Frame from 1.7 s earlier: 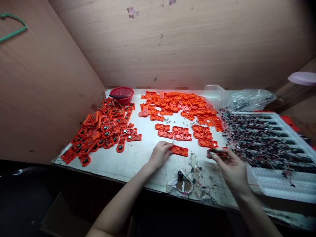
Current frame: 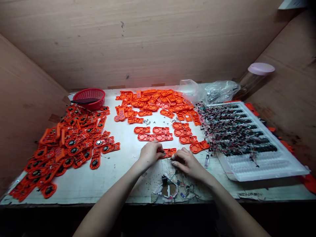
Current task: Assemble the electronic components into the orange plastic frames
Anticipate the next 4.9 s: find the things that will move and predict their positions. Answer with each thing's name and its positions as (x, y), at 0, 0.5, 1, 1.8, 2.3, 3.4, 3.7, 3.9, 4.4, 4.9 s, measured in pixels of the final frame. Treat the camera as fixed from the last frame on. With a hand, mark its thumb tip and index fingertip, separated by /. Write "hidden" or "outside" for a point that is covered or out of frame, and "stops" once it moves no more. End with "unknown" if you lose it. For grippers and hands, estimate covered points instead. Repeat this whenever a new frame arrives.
orange plastic frame: (167, 153) (173, 155) (170, 157) (173, 157) (171, 155) stops
wired speaker and circuit board: (167, 156) (175, 150) (171, 152) (173, 154) (167, 155) stops
left hand: (162, 154)/(163, 153) (170, 152)/(173, 149) (171, 154)/(171, 147) (172, 152)/(175, 151) (167, 148)/(168, 146) (168, 159)/(170, 158) (167, 160)/(170, 158) (167, 159)/(171, 159) (167, 160)/(171, 159) (166, 158)/(166, 155)
right hand: (173, 161)/(174, 161) (181, 145)/(179, 147) (175, 153)/(176, 154) (178, 153)/(179, 157) (179, 155)/(183, 159) (177, 154)/(182, 159) (177, 155)/(182, 159) (176, 155)/(182, 159) (177, 155)/(178, 158) (176, 155)/(180, 154)

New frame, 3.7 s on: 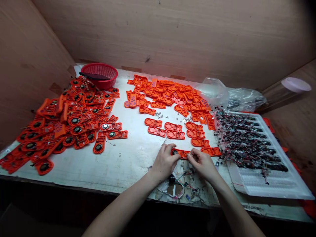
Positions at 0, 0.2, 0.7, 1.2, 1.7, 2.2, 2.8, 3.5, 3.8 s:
orange plastic frame: (181, 154) (182, 154) (181, 153) (181, 154) (119, 129) stops
orange plastic frame: (211, 151) (211, 151) (211, 151) (211, 151) (211, 149) (178, 145) stops
wired speaker and circuit board: (176, 153) (177, 153) (177, 153) (176, 153) (115, 131) (113, 133) stops
wired speaker and circuit board: (172, 179) (172, 179) (172, 179) (172, 179) (172, 179) (172, 179) (171, 176) (184, 159) (174, 141)
left hand: (177, 158)/(181, 158) (178, 158)/(181, 158) (178, 158)/(182, 159) (176, 156)/(178, 153) (122, 134)/(118, 130) (167, 159)/(169, 151) (174, 180)/(174, 172) (181, 168)/(183, 160) (169, 142)/(173, 141)
right hand: (187, 155)/(192, 160) (187, 155)/(192, 160) (187, 155)/(188, 159) (186, 155)/(191, 155) (212, 159)/(205, 156) (187, 162)/(182, 161) (196, 163)/(190, 161) (190, 158)/(191, 162) (184, 150)/(184, 153)

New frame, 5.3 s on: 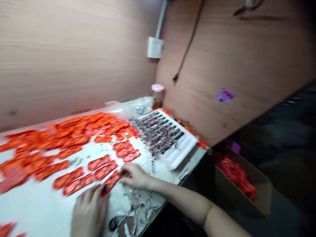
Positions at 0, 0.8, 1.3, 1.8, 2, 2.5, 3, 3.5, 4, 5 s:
orange plastic frame: (112, 182) (117, 187) (115, 188) (116, 188) (116, 188) (117, 188) (118, 188) (116, 189) stops
wired speaker and circuit board: (105, 189) (115, 185) (113, 194) (113, 192) (113, 193) (114, 192) (114, 191) (114, 192) (113, 194) (111, 195)
left hand: (108, 195)/(107, 185) (116, 187)/(116, 183) (117, 196)/(120, 190) (115, 197)/(118, 192) (115, 197)/(118, 193) (116, 197)/(119, 192) (117, 197)/(119, 192) (116, 197)/(120, 192) (116, 197)/(120, 193) (114, 197)/(113, 191)
right hand: (122, 182)/(121, 177) (121, 182)/(124, 185) (127, 182)/(131, 184) (125, 179)/(128, 181) (126, 179)/(129, 182) (126, 178)/(128, 181) (125, 180)/(128, 180) (123, 182)/(126, 182) (122, 182)/(127, 184) (120, 188)/(129, 179)

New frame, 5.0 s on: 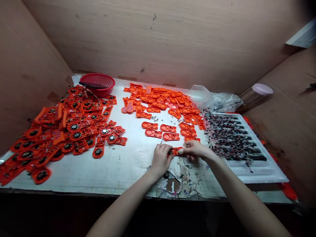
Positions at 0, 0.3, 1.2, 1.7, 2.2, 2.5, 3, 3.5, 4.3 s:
orange plastic frame: (171, 137) (171, 137) (171, 137) (174, 150) (174, 148) (174, 149) (173, 150) (174, 151) (176, 152)
wired speaker and circuit board: (166, 175) (166, 175) (169, 155) (171, 151) (172, 149) (172, 151) (170, 153) (173, 150) (178, 152)
left hand: (173, 154)/(174, 150) (174, 155)/(175, 151) (167, 157)/(170, 153) (170, 151)/(174, 149) (172, 149)/(175, 148) (170, 148)/(173, 149) (169, 149)/(169, 152) (168, 155)/(172, 152) (177, 150)/(178, 151)
right hand: (179, 152)/(186, 152) (176, 151)/(185, 151) (182, 158)/(184, 160) (184, 154)/(183, 155) (185, 152)/(184, 153) (183, 155)/(182, 155) (180, 159)/(179, 160) (182, 150)/(184, 150) (184, 153)/(185, 155)

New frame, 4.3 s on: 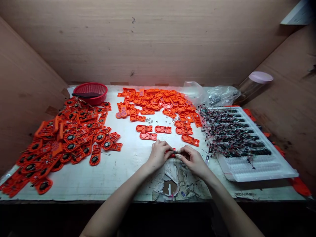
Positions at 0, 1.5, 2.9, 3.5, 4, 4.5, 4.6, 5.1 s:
orange plastic frame: (172, 153) (168, 154) (169, 155) (168, 156) (168, 156) (168, 155) (169, 154) (97, 135)
wired speaker and circuit board: (174, 153) (164, 155) (165, 156) (165, 156) (165, 156) (164, 155) (164, 155) (92, 137)
left hand: (172, 151)/(173, 152) (167, 156)/(167, 152) (168, 158)/(167, 154) (168, 158)/(167, 154) (167, 158)/(166, 155) (167, 158)/(165, 153) (168, 158)/(167, 153) (99, 134)/(96, 131)
right hand: (178, 154)/(179, 156) (176, 153)/(177, 155) (174, 153)/(179, 157) (175, 155)/(177, 157) (173, 156)/(177, 157) (169, 156)/(178, 152) (170, 155)/(178, 152) (196, 149)/(190, 142)

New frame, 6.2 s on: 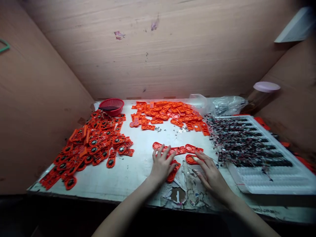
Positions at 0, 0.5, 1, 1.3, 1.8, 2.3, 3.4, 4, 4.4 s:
bunch of wired electronic components: hidden hidden (277, 158) (278, 154) (275, 151) (274, 153) (281, 164) (302, 174) (196, 178)
left hand: (173, 164)/(174, 154) (188, 174)/(193, 164) (264, 165)/(273, 158) (270, 149)/(284, 148) (273, 149)/(269, 144) (261, 147)/(266, 150) (284, 181)/(289, 172) (296, 178)/(282, 159) (201, 189)/(200, 167)

